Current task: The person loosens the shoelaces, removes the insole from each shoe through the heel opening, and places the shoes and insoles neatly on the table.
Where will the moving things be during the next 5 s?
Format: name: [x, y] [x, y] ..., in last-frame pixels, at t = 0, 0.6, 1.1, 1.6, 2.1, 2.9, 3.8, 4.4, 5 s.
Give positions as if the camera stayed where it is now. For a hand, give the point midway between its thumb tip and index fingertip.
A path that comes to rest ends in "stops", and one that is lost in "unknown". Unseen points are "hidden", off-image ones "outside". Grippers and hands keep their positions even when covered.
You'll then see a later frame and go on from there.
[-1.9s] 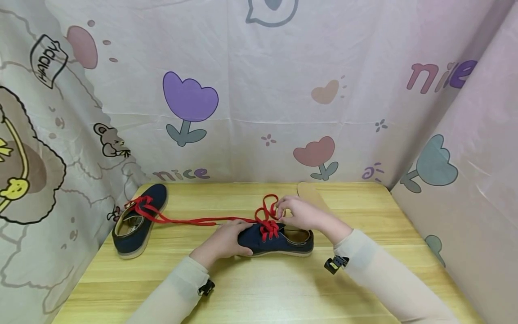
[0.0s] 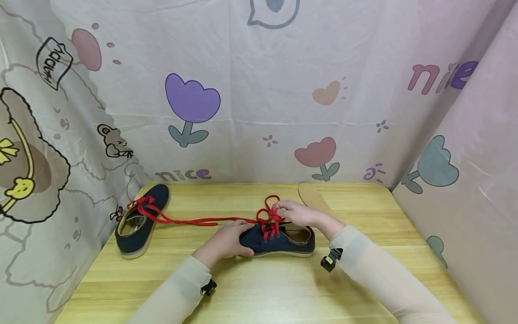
right hand: [271, 216] [277, 167] [287, 142] [283, 179] [280, 195] [281, 219] [282, 228] [285, 231] [289, 231]

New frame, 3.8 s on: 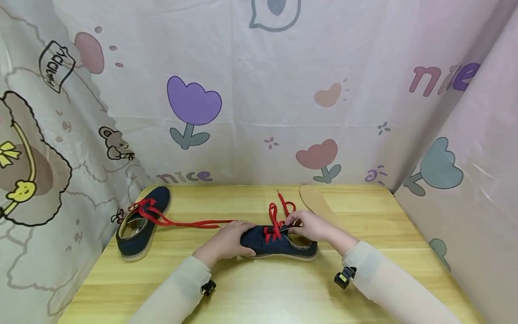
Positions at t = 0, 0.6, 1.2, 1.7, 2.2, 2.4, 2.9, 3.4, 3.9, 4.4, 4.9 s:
left hand: [250, 240] [251, 232] [247, 228] [243, 224] [248, 215] [248, 213] [247, 220] [251, 213] [256, 207] [254, 208] [260, 231]
right hand: [283, 230] [287, 233] [290, 234] [289, 234] [289, 235] [288, 234] [289, 238] [286, 241] [280, 243] [279, 240] [274, 234]

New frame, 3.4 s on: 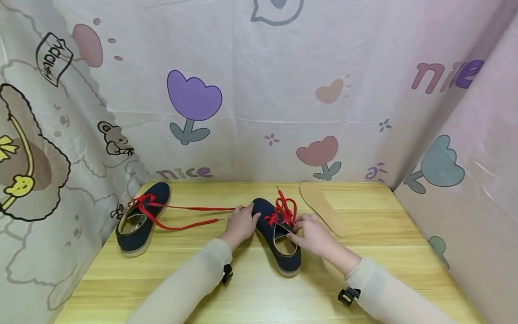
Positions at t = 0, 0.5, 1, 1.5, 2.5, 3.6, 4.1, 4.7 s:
left hand: [252, 210] [256, 204] [255, 205] [261, 228] [247, 233] [251, 226] [243, 228] [243, 230]
right hand: [286, 238] [280, 240] [279, 237] [274, 231] [284, 228] [280, 223] [287, 222] [286, 225]

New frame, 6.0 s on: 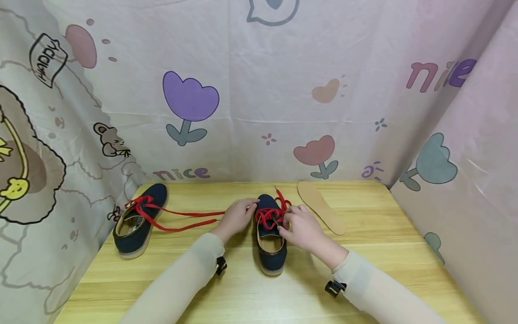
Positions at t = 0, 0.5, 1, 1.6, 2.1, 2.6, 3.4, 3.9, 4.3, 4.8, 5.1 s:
left hand: [253, 204] [258, 208] [253, 211] [256, 206] [248, 213] [245, 211] [240, 221] [238, 224] [241, 226] [243, 231] [245, 231]
right hand: [279, 232] [279, 236] [281, 232] [288, 239] [287, 230] [293, 233] [294, 224] [291, 221] [284, 224] [280, 228] [281, 232]

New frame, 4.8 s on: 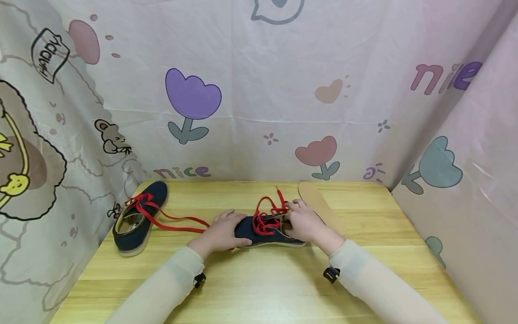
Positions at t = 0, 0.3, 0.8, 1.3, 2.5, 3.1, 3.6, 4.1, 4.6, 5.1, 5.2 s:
tan insole: [287, 228] [286, 228] [287, 228] [289, 221] [312, 219] [330, 209] [345, 200] [352, 205] [359, 210] stops
right hand: [281, 229] [282, 233] [278, 227] [285, 214] [312, 213] [338, 204] [352, 199] unknown

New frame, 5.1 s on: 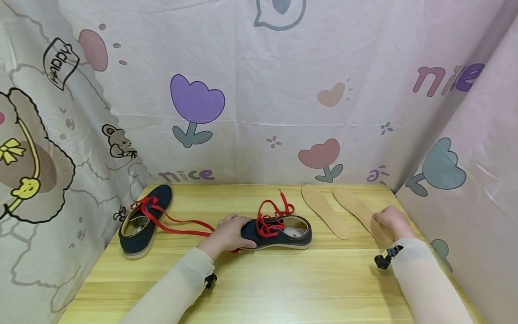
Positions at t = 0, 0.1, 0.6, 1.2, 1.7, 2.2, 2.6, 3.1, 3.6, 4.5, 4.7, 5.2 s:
right hand: [377, 219] [378, 218] [368, 208] [340, 208] [322, 216] [306, 222] [303, 223] [301, 231] [299, 222] [293, 236] [290, 239] [285, 231]

